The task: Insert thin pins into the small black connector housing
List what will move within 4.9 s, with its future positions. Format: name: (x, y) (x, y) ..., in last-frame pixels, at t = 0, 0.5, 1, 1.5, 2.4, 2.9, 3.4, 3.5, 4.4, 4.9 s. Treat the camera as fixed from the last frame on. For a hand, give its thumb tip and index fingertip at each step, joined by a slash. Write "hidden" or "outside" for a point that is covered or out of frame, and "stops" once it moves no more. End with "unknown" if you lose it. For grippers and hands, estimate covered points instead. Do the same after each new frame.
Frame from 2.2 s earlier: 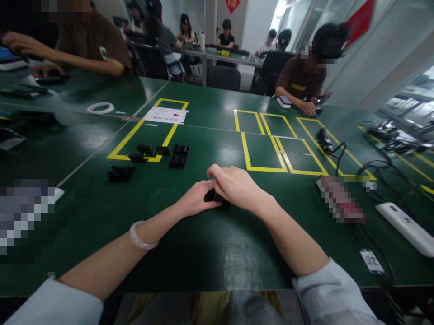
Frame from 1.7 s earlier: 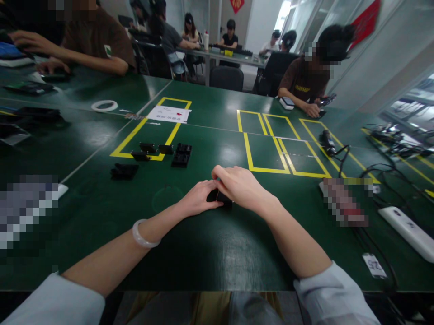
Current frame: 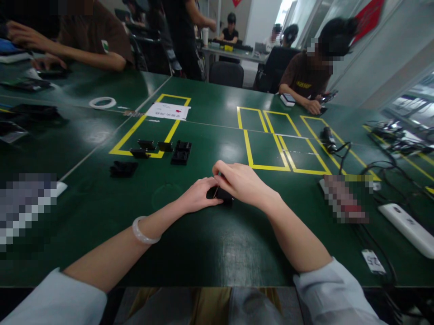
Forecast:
small thin screwdriver: (219, 181) (242, 175) (240, 175) stops
right hand: (217, 176)/(216, 176) (244, 164)/(241, 163) (241, 167)/(238, 167) (239, 170)/(237, 168) (239, 170)/(237, 170) (239, 170)/(236, 168) (240, 169)/(237, 166) (239, 169)/(238, 167) (243, 170)/(237, 168) (239, 174)/(235, 173)

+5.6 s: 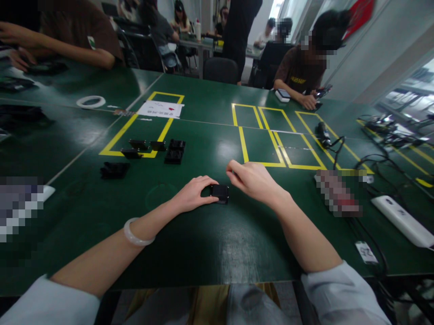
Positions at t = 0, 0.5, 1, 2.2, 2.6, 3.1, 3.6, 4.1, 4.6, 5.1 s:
small thin screwdriver: (231, 178) (230, 178) (230, 178) (230, 177) (230, 177) (232, 177) (223, 173) (216, 172) stops
right hand: (230, 173)/(228, 173) (230, 176)/(227, 175) (228, 177)/(228, 175) (231, 176)/(228, 173) (229, 176)/(228, 174) (231, 174)/(228, 174) (224, 168)/(223, 168) (214, 168)/(214, 168) stops

